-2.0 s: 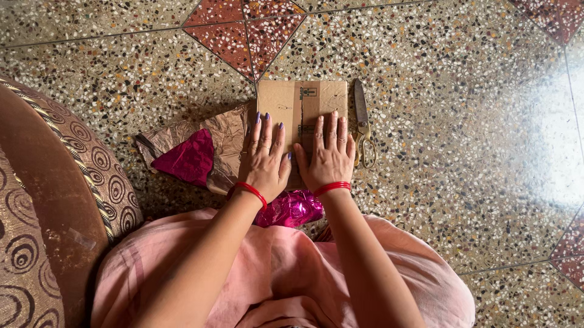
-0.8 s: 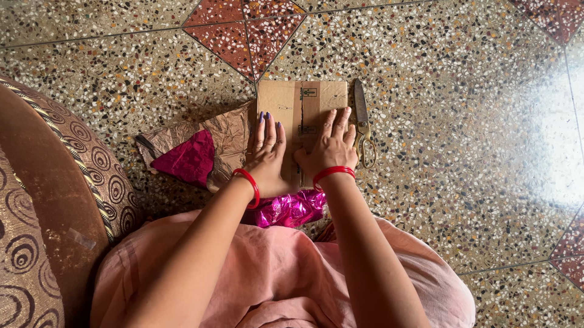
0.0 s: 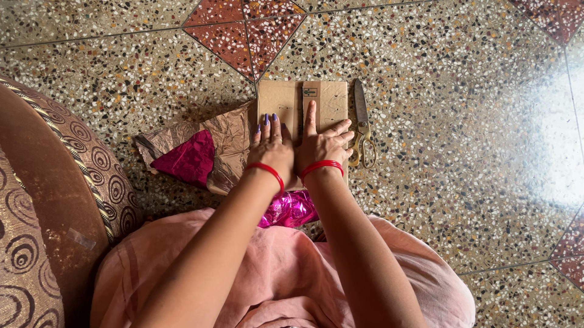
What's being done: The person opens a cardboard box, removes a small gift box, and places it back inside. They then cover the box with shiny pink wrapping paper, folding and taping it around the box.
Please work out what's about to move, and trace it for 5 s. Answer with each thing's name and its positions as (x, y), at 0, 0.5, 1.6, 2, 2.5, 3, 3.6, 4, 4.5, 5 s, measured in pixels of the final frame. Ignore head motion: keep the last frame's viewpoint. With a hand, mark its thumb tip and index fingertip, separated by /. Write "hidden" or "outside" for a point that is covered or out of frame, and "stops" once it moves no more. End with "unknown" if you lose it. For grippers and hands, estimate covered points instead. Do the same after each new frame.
left hand: (277, 155)/(280, 139) (313, 163)/(282, 116) (299, 161)/(298, 133) (239, 143)/(236, 125) (247, 148)/(254, 135) (275, 204)/(262, 145) (271, 210)/(258, 141) (280, 192)/(253, 134) (282, 205)/(253, 138) (286, 203)/(252, 134)
right hand: (299, 135)/(318, 96) (317, 142)/(333, 98) (339, 141)/(357, 127) (340, 142)/(357, 122) (311, 146)/(315, 137) (318, 203)/(317, 160) (292, 174)/(320, 137) (303, 139)/(304, 107) (329, 90)/(328, 83) (321, 101)/(336, 65)

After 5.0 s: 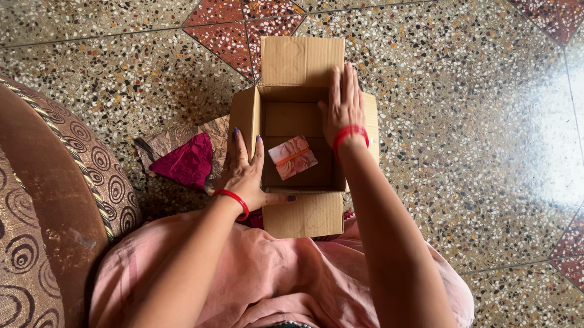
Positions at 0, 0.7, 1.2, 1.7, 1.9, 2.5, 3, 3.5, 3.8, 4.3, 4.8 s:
small gift box base with orange rim: (290, 150) (290, 150) (302, 152) (292, 152) (285, 147) (286, 140) (267, 126) (277, 140) (272, 136) (264, 139) (261, 134)
pink floral gift box lid: (297, 166) (297, 166) (305, 131) (306, 125) (310, 138) (314, 131) (344, 124) (344, 125) (329, 125) (343, 133) (343, 139)
left hand: (288, 204)/(255, 136) (275, 175)/(282, 134) (298, 166)/(297, 118) (293, 151)/(287, 109) (294, 163)/(283, 110) (292, 153)/(267, 102) (232, 121)/(258, 114) (242, 128)/(273, 115) (236, 125)/(263, 113) (229, 129)/(255, 116) (224, 125)/(252, 115)
right hand: (323, 102)/(339, 67) (309, 160)/(318, 130) (313, 137)/(315, 121) (308, 142)/(334, 106) (308, 155)/(333, 113) (310, 145)/(329, 107) (374, 124)/(332, 117) (378, 123)/(330, 118) (355, 121)/(321, 118) (361, 125)/(340, 128) (361, 127)/(336, 133)

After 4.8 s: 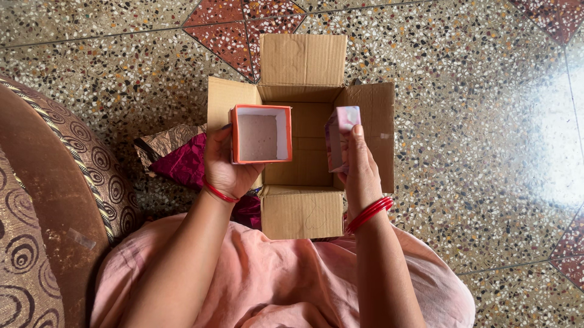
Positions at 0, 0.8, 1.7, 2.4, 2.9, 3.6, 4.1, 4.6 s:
small gift box base with orange rim: (261, 134) (277, 145) (261, 137) (285, 140) (281, 136) (261, 142) (262, 137) (259, 131)
pink floral gift box lid: (342, 138) (319, 142) (299, 137) (318, 123) (280, 147) (276, 157) (277, 149) (275, 127)
left hand: (224, 125)/(251, 115) (260, 140)/(259, 109) (233, 123)/(254, 102) (272, 148)/(254, 104) (228, 125)/(276, 115) (240, 140)/(275, 116) (247, 137)/(271, 123) (233, 122)/(277, 117)
right hand: (360, 127)/(336, 133) (315, 141)/(341, 127) (290, 145)/(299, 119) (269, 159)/(346, 117) (296, 151)/(314, 131) (260, 186)/(309, 111) (256, 174)/(308, 110) (260, 167)/(292, 113)

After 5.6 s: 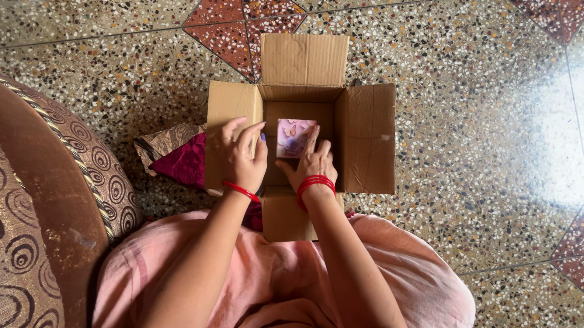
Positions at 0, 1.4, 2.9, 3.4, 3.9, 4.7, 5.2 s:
left hand: (260, 142)/(260, 127) (238, 134)/(228, 118) (276, 148)/(269, 119) (278, 149)/(270, 119) (293, 156)/(284, 124) (302, 172)/(285, 127) (301, 174)/(286, 126)
right hand: (276, 167)/(321, 125) (388, 141)/(392, 133) (397, 137)/(398, 135) (378, 138)/(378, 128) (321, 147)/(323, 143) (317, 137)/(322, 134) (305, 152)/(303, 149)

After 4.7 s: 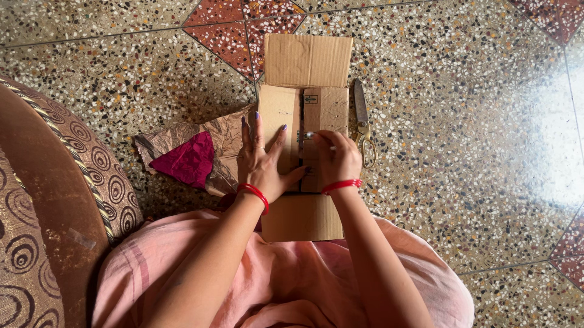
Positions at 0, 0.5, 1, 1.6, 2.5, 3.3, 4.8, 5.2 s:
brown cardboard box: (303, 139) (303, 140) (303, 140) (303, 140) (303, 138) (304, 138) (304, 123) (304, 123)
left hand: (302, 172)/(285, 127) (301, 174)/(285, 126) (300, 173)/(285, 126) (300, 173)/(285, 126) (290, 170)/(284, 138) (290, 168)/(285, 138) (222, 135)/(246, 133) (229, 133)/(245, 152)
right hand: (317, 137)/(321, 134) (305, 151)/(302, 149) (305, 157)/(300, 146) (306, 163)/(300, 147) (336, 187)/(341, 157) (388, 92)/(391, 74) (384, 136)/(365, 123) (330, 155)/(348, 130)

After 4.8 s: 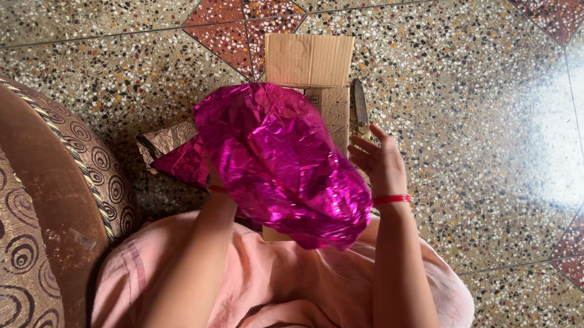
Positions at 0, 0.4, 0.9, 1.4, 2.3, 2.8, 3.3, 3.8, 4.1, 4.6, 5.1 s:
brown cardboard box: (308, 118) (308, 118) (308, 118) (300, 138) (315, 125) (316, 125) (303, 136) (301, 137) (304, 224) stops
shiny pink wrapping sheet: (283, 164) (288, 159) (351, 126) (357, 118) (380, 96) (381, 100) (354, 108) (351, 108) (345, 107) (317, 110) (291, 117)
pink and silver foil sheet: (178, 157) (178, 157) (195, 153) (207, 156) (244, 136) (137, 85) (96, 76) (96, 44) stops
left hand: (223, 135)/(246, 133) (230, 133)/(246, 152) (237, 175)/(230, 154) (236, 159)/(238, 157) (204, 131)/(213, 122) (73, 111)/(56, 99) (157, 119)/(138, 112) (126, 103)/(133, 98) (236, 115)/(227, 92) (279, 146)/(263, 114) (235, 122)/(234, 120)
right hand: (385, 137)/(366, 124) (331, 156)/(349, 130) (334, 155)/(376, 133) (314, 169)/(368, 127) (324, 173)/(383, 115) (326, 170)/(385, 117) (307, 173)/(353, 121) (305, 172)/(349, 122) (312, 164)/(355, 122) (346, 150)/(349, 125) (381, 139)/(384, 117)

